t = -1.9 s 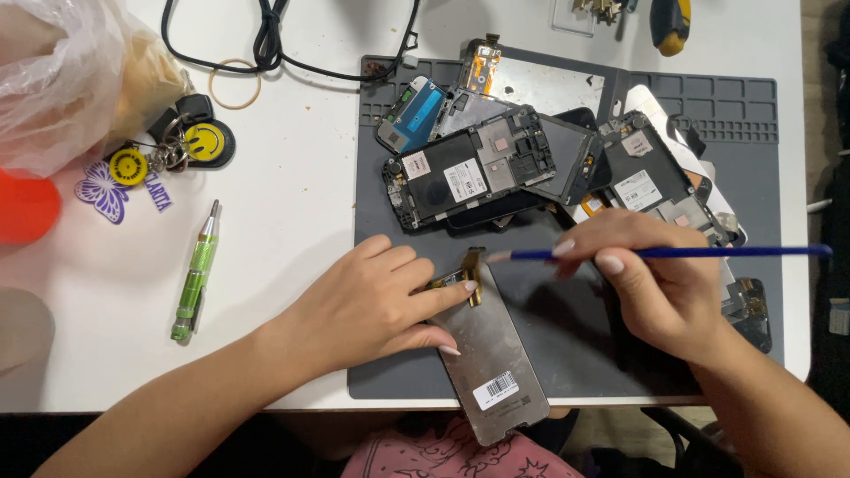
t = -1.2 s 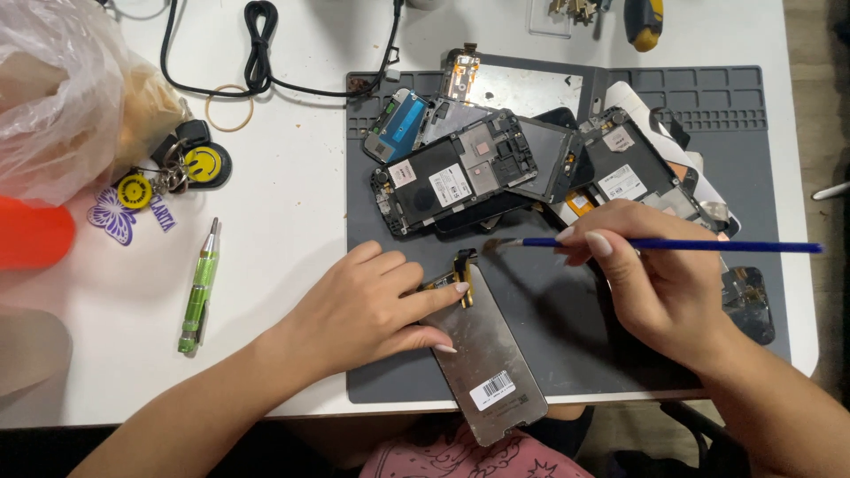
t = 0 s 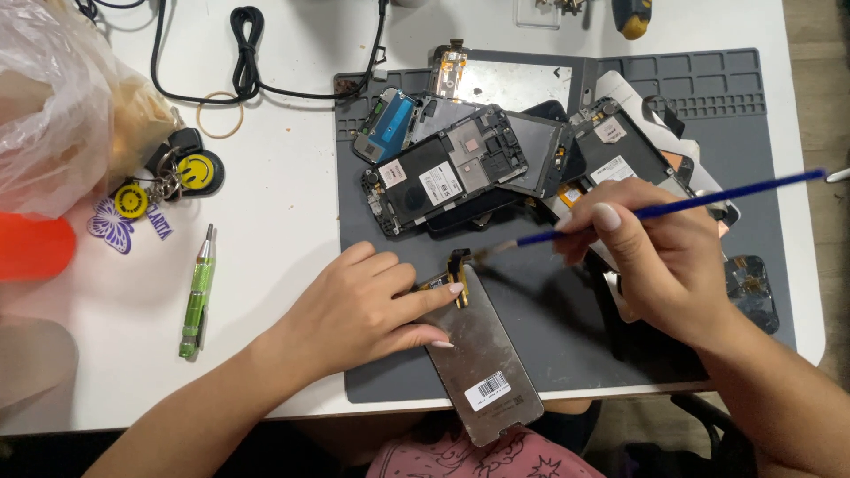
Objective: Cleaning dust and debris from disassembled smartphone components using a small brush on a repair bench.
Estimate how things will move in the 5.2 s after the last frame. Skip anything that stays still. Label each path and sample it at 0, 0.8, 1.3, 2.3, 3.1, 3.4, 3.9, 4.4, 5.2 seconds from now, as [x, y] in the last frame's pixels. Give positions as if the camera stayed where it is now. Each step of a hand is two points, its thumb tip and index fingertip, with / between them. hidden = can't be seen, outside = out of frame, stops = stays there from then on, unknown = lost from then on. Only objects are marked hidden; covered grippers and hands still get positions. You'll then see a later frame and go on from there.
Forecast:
blue-handled small brush: [647, 212] [611, 202] [617, 276] [615, 289] [599, 266] [601, 279] [603, 279] [610, 269] [700, 270]
left hand: [450, 342]/[449, 290] [451, 335]/[446, 293] [440, 320]/[407, 276] [443, 356]/[476, 315] [450, 384]/[477, 350] [451, 386]/[481, 350] [455, 389]/[484, 348] [458, 386]/[486, 348] [500, 293]/[480, 288]
right hand: [605, 210]/[568, 231] [586, 193]/[555, 234] [576, 276]/[552, 287] [601, 286]/[573, 309] [556, 277]/[532, 290] [548, 281]/[528, 280] [533, 278]/[522, 284] [556, 267]/[535, 273] [805, 256]/[738, 264]

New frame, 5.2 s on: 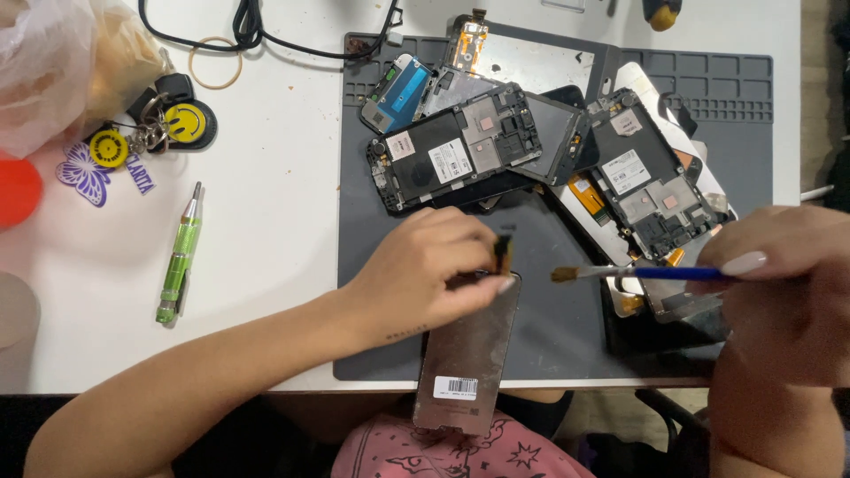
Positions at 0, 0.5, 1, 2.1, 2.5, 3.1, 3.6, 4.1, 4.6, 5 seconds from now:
blue-handled small brush: [711, 274] [685, 294] [657, 282] [588, 290] [571, 296] [534, 278] [528, 283] [534, 283] [523, 281] [550, 274]
phone display panel with barcode sticker and flex cable: [466, 349] [466, 338] [461, 339] [438, 329] [436, 324] [436, 316] [443, 319] [445, 318] stops
left hand: [506, 283]/[485, 276] [466, 226]/[449, 267] [456, 225]/[422, 263] [419, 199]/[404, 243] [415, 194]/[393, 239] [410, 189]/[420, 224] [413, 191]/[421, 226] [413, 190]/[422, 225] [413, 190]/[403, 238] [425, 199]/[417, 244]
right hand: [820, 266]/[749, 271] [704, 299]/[640, 275] [606, 274]/[578, 267] [550, 287]/[529, 285] [535, 287]/[513, 281] [501, 277]/[471, 265] [497, 283]/[465, 275] [500, 286]/[473, 276] [493, 285]/[462, 275] [523, 275]/[491, 283]

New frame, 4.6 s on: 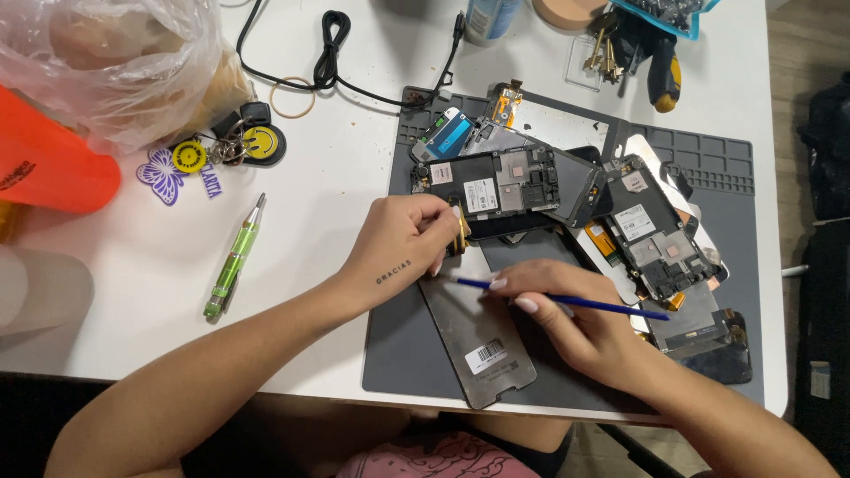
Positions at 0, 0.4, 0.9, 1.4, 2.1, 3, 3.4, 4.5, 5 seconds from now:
blue-handled small brush: [552, 296] [580, 288] [617, 273] [610, 272] [627, 279] [604, 268] [593, 262] [555, 288] [578, 290]
left hand: [455, 214]/[443, 254] [465, 222]/[454, 261] [473, 243]/[463, 247] [463, 233]/[458, 227] [465, 243]/[459, 237] [460, 237]/[453, 228] [453, 224]/[444, 217] [458, 234]/[447, 226] [468, 251]/[456, 252]
right hand: [526, 298]/[497, 289] [558, 287]/[525, 296] [606, 270]/[560, 288] [574, 274]/[556, 264] [587, 284]/[577, 300] [567, 270]/[545, 263] [556, 276]/[543, 275] [521, 308]/[518, 325] [544, 302]/[535, 310]

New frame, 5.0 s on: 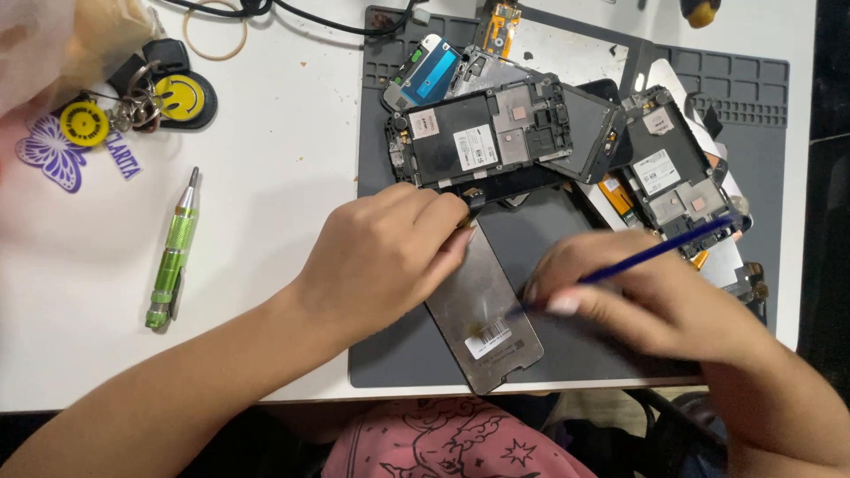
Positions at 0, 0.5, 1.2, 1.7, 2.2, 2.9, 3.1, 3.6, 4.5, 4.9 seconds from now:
blue-handled small brush: [606, 272] [651, 258] [600, 298] [574, 328] [698, 262] [719, 291] [706, 274] [696, 277] [750, 253] [747, 268]
phone display panel with barcode sticker and flex cable: [473, 303] [475, 291] [474, 293] [462, 294] [467, 296] [462, 264] [461, 264] [460, 268] [463, 265] [468, 260]
left hand: [463, 223]/[449, 225] [470, 226]/[451, 228] [474, 227]/[455, 226] [464, 222]/[449, 221] [479, 295]/[497, 256] [479, 310]/[468, 226] [469, 313]/[467, 231] [469, 315]/[469, 229] [474, 310]/[469, 227] [472, 306]/[472, 224]
right hand: [564, 291]/[550, 295] [607, 292]/[598, 305] [564, 328]/[550, 339] [533, 359]/[505, 353] [787, 245]/[706, 254] [631, 286]/[658, 314] [626, 270]/[668, 300] [618, 272]/[655, 301] [641, 242]/[670, 265] [631, 257]/[651, 296]

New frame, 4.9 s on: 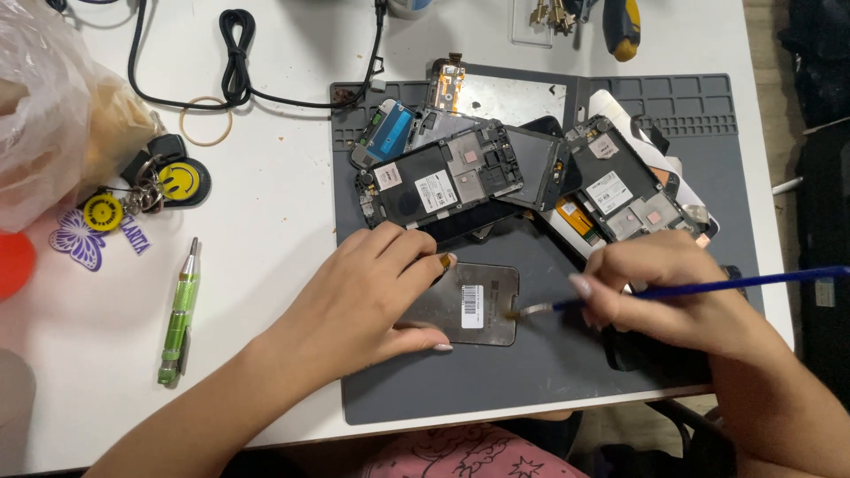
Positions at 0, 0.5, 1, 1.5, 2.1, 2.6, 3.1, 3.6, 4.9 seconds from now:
blue-handled small brush: [680, 289] [655, 276] [616, 294] [590, 319] [560, 293] [503, 307] [492, 287] [479, 306] [498, 295]
phone display panel with barcode sticker and flex cable: [440, 301] [435, 304] [433, 314] [428, 309] [423, 307] [418, 309] [417, 311] [414, 315] [428, 315]
left hand: [449, 344]/[439, 268] [447, 345]/[440, 264] [430, 298]/[428, 272] [393, 261]/[357, 256] [377, 248]/[350, 261] [349, 235]/[350, 258] [345, 237]/[350, 256] [342, 241]/[348, 258] [351, 237]/[349, 262]
right hand: [575, 288]/[603, 322] [561, 274]/[589, 305] [532, 283]/[557, 315] [509, 319]/[545, 341] [476, 279]/[506, 302] [424, 310]/[458, 332] [399, 273]/[429, 293] [402, 304]/[432, 322] [420, 281]/[440, 299]

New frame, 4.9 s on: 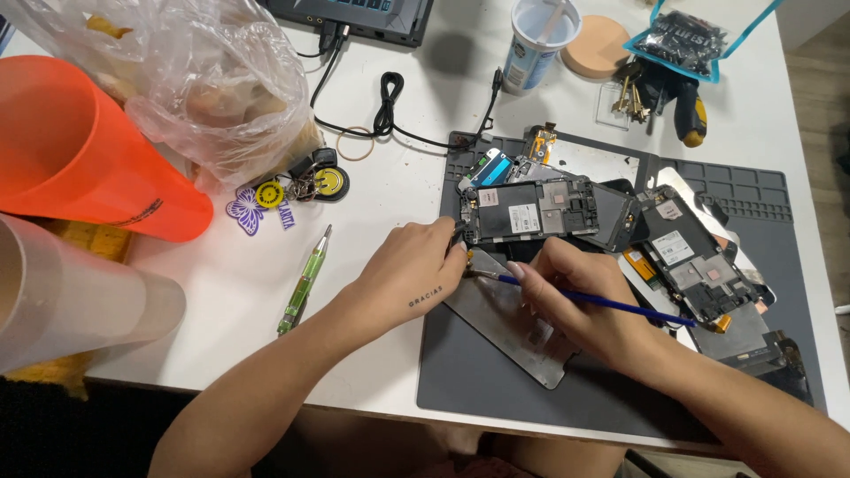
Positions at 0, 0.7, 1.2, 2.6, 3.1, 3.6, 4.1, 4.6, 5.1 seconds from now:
blue-handled small brush: [579, 296] [686, 308] [708, 330] [706, 308] [673, 315] [700, 309] [703, 339] [697, 340] [692, 345]
phone display panel with barcode sticker and flex cable: [506, 316] [510, 309] [501, 325] [499, 343] [502, 346] [501, 346] [500, 347] [492, 351] [490, 348]
left hand: [455, 239]/[446, 261] [487, 275]/[442, 257] [492, 284]/[485, 254] [507, 371]/[506, 371] [502, 366]/[495, 368] [500, 369]/[494, 372] [507, 370]/[496, 370] [504, 388]/[528, 313] [543, 313]/[532, 300]
right hand: [517, 274]/[525, 296] [607, 288]/[612, 310] [615, 324]/[626, 347] [628, 273]/[649, 311] [602, 268]/[607, 291] [602, 280]/[618, 315] [599, 320]/[630, 346] [609, 312]/[632, 345] [616, 318]/[635, 342]

